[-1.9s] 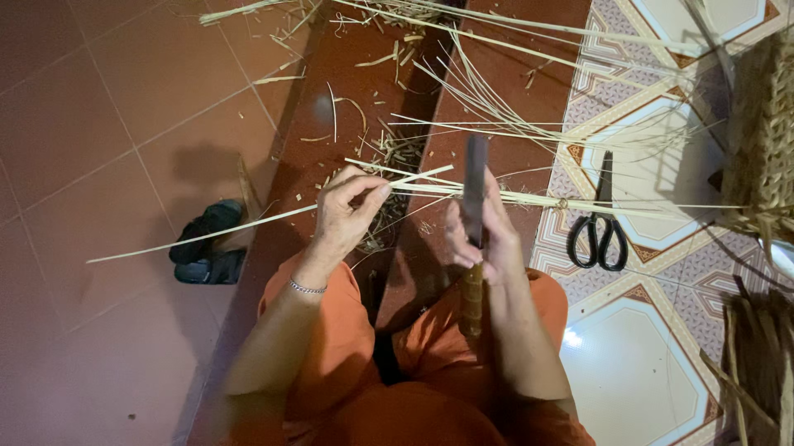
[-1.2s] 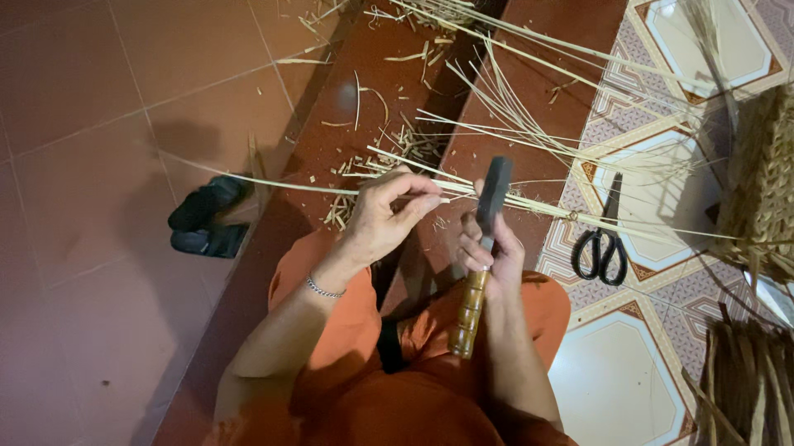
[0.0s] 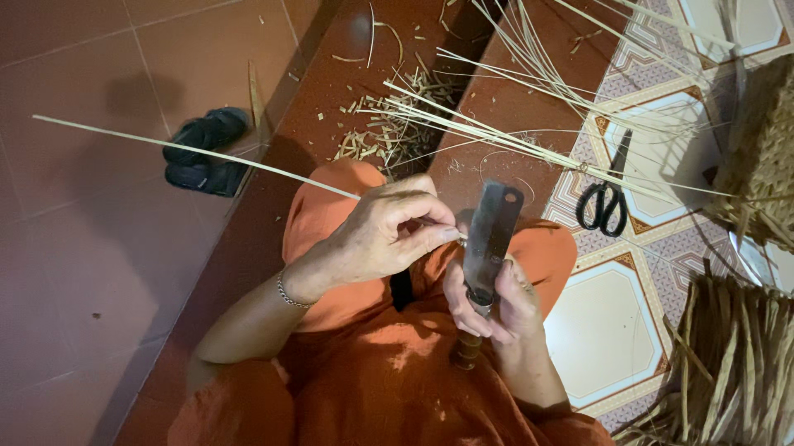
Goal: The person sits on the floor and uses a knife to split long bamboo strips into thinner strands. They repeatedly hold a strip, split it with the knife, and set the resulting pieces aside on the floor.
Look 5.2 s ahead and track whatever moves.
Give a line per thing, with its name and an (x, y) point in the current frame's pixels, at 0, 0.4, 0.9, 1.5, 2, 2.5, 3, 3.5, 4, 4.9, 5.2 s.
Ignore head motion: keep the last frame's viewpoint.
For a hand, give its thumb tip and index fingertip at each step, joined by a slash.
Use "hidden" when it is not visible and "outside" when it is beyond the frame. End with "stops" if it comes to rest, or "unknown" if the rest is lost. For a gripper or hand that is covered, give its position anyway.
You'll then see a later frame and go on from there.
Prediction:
long thin bamboo strip: (254, 165) (278, 159) (275, 159) (277, 169) (295, 183) (292, 176) (295, 187) (285, 184) (270, 181) (272, 185) (234, 161)
left hand: (453, 236)/(448, 228) (456, 239)/(451, 231) (459, 241)/(453, 233) (460, 237)/(451, 233) (462, 243)/(457, 239) (460, 241)/(452, 240) (461, 245)/(451, 243) (460, 244)/(449, 240) (464, 245)/(454, 243) (456, 243)/(441, 236) (458, 245)/(438, 239)
right hand: (513, 267)/(462, 227) (514, 277)/(469, 230) (516, 278)/(470, 232) (515, 275)/(470, 228) (525, 274)/(469, 236) (520, 277)/(461, 250) (518, 279)/(456, 245) (514, 282)/(462, 245) (517, 280)/(459, 245) (514, 276)/(461, 238) (511, 268)/(455, 239)

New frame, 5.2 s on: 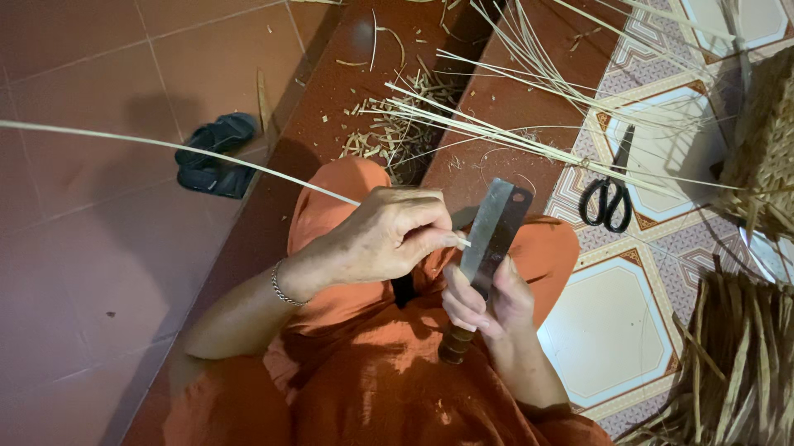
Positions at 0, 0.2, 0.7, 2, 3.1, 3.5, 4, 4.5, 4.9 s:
broad-bladed knife with wooden handle: (478, 274) (475, 274) (471, 265) (474, 254) (472, 254) (485, 255) (531, 325) (536, 441) (563, 374)
long thin bamboo strip: (236, 161) (236, 154) (273, 199) (304, 229) (312, 226) (336, 236) (317, 280) (321, 343) (334, 326)
left hand: (458, 241)/(438, 235) (457, 242)/(435, 236) (453, 235)/(437, 232) (451, 239)/(427, 222) (424, 245)/(413, 247) (427, 238)/(436, 225) (452, 308)/(460, 296) (475, 392)/(487, 382) (474, 426)/(486, 414)
right hand: (511, 264)/(455, 235) (508, 264)/(455, 239) (504, 254)/(451, 235) (501, 236)/(461, 229) (502, 223)/(461, 228) (518, 225)/(473, 230) (571, 315)/(490, 307) (603, 418)/(514, 424) (603, 376)/(517, 379)

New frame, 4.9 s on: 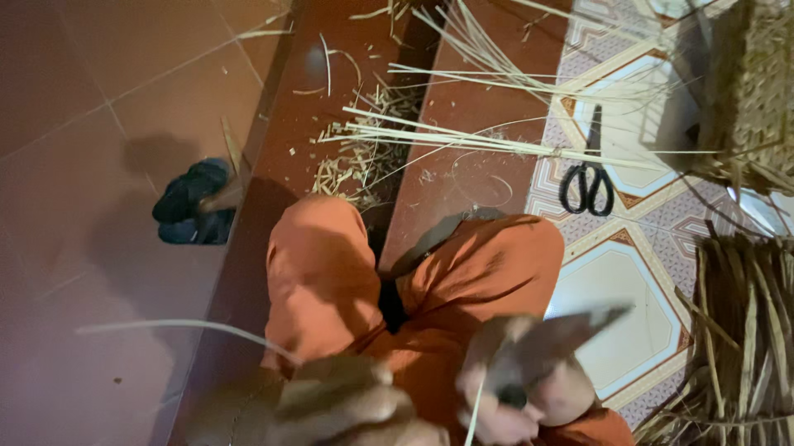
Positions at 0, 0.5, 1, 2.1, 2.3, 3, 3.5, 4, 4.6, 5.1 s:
broad-bladed knife with wooden handle: (527, 365) (494, 260) (470, 217) (468, 274) (474, 241) (451, 197) (451, 177) (470, 169) (435, 199) (451, 171)
long thin bamboo strip: (288, 357) (419, 346) (416, 296) (402, 259) (402, 239) (395, 218) (391, 197) (399, 176) (406, 161) (416, 144)
left hand: (437, 436)/(446, 422) (414, 348)/(403, 336) (404, 306)/(399, 291) (380, 259)/(372, 244) (372, 236)/(368, 236) (375, 217)/(374, 215) (372, 206)/(370, 207) (375, 191)/(374, 187) (399, 164)/(392, 160) (403, 148)/(407, 147)
right hand: (567, 361)/(483, 377) (534, 242)/(462, 237) (502, 185)/(450, 182) (497, 263)/(432, 259) (504, 221)/(444, 224) (473, 165)/(433, 173) (472, 146)/(438, 158) (489, 135)/(457, 142) (447, 176)/(420, 166) (470, 136)/(442, 143)

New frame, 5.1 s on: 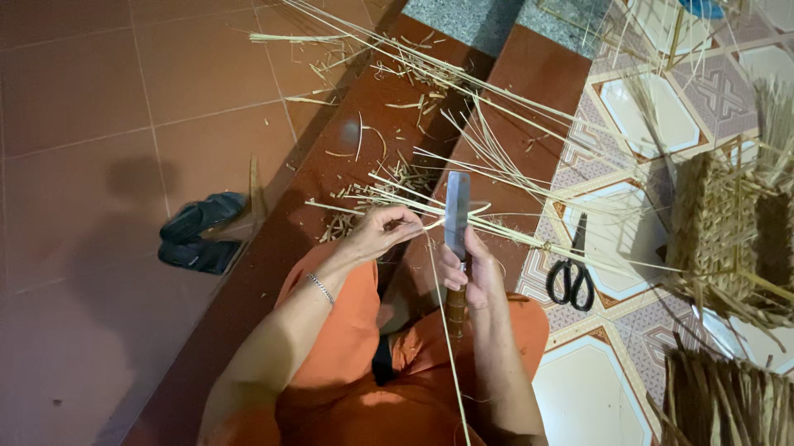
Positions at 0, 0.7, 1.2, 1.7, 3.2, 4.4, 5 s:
broad-bladed knife with wooden handle: (455, 253) (463, 235) (465, 235) (459, 237) hidden (482, 275) (479, 266)
long thin bamboo strip: (428, 227) (428, 210) (430, 207) (427, 179) (489, 257) (453, 288) (450, 283)
left hand: (416, 228)/(419, 228) (414, 214)/(415, 211) (411, 209)/(411, 209) (401, 190)/(401, 188) (408, 330)/(406, 323) (443, 295)/(442, 287) (412, 269)/(415, 259)
right hand: (473, 227)/(450, 229) (481, 209)/(461, 215) (481, 207)/(463, 213) (479, 211)/(451, 206) (465, 385)/(420, 387) (510, 252)/(468, 244) (505, 242)/(466, 234)

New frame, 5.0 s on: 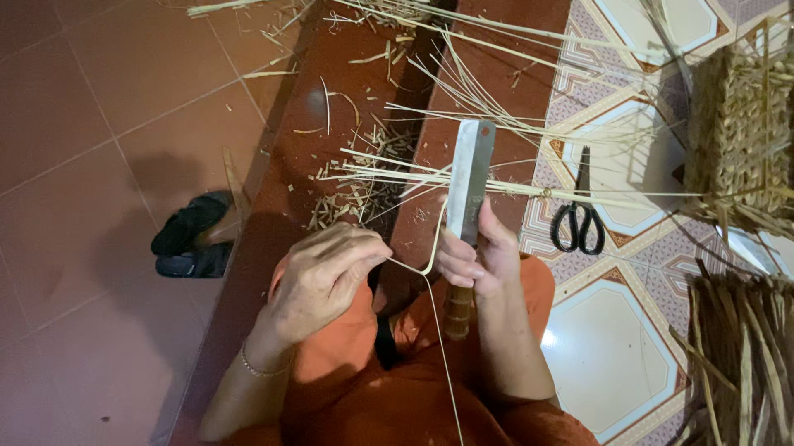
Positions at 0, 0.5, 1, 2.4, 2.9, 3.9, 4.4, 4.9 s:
broad-bladed knife with wooden handle: (464, 232) (474, 221) (473, 216) (481, 196) (458, 208) (479, 200) (482, 239) (479, 264)
long thin bamboo strip: (431, 260) (432, 227) (435, 221) (391, 385) (422, 106) (461, 148) (446, 56) (526, 130)
split bamboo strand: hidden hidden hidden (447, 177) (439, 183) (449, 196) (485, 122) hidden
left hand: (382, 257)/(382, 246) (400, 268)/(401, 257) (395, 266)/(391, 261) (361, 313)/(360, 318) (353, 198)/(351, 202) (372, 214)/(374, 211) (407, 127)/(409, 122) (452, 166)/(455, 166)
right hand: (491, 200)/(444, 199) (498, 189)/(465, 194) (495, 186)/(467, 191) (502, 168)/(481, 177) (485, 182)/(452, 178) (500, 174)/(458, 167) (501, 243)/(452, 209) (489, 278)/(453, 259)

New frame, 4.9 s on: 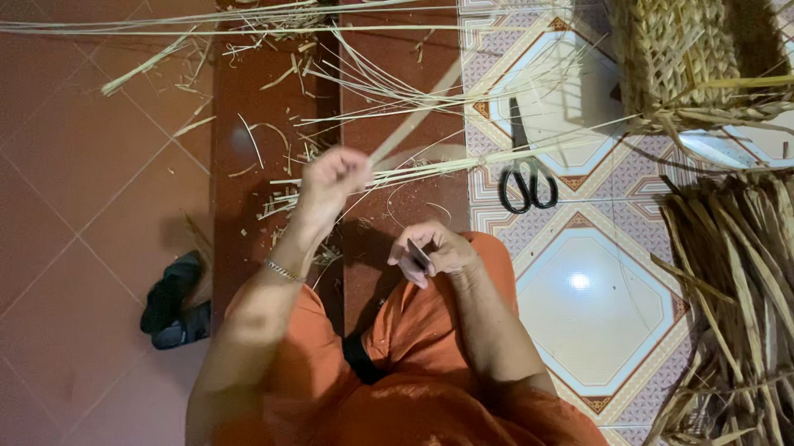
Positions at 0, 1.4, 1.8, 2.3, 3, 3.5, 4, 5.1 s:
broad-bladed knife with wooden handle: (422, 259) (353, 237) (351, 239) (384, 209) (368, 215) (375, 211) (391, 200) (397, 195)
long thin bamboo strip: (428, 105) (414, 124) (416, 123) (409, 152) (410, 139) (404, 142) (398, 161) (374, 177)
left hand: (369, 167)/(371, 166) (331, 224)/(328, 226) (327, 229)/(324, 231) (285, 246)/(286, 245) (312, 231)/(304, 212) (313, 227)/(317, 227) (282, 238)/(285, 240) (292, 234)/(292, 237)
right hand: (433, 271)/(396, 262) (346, 219)/(341, 218) (345, 222)/(341, 220) (378, 192)/(375, 187) (363, 195)/(363, 191) (372, 192)/(371, 189) (390, 180)/(389, 177) (398, 175)/(399, 171)

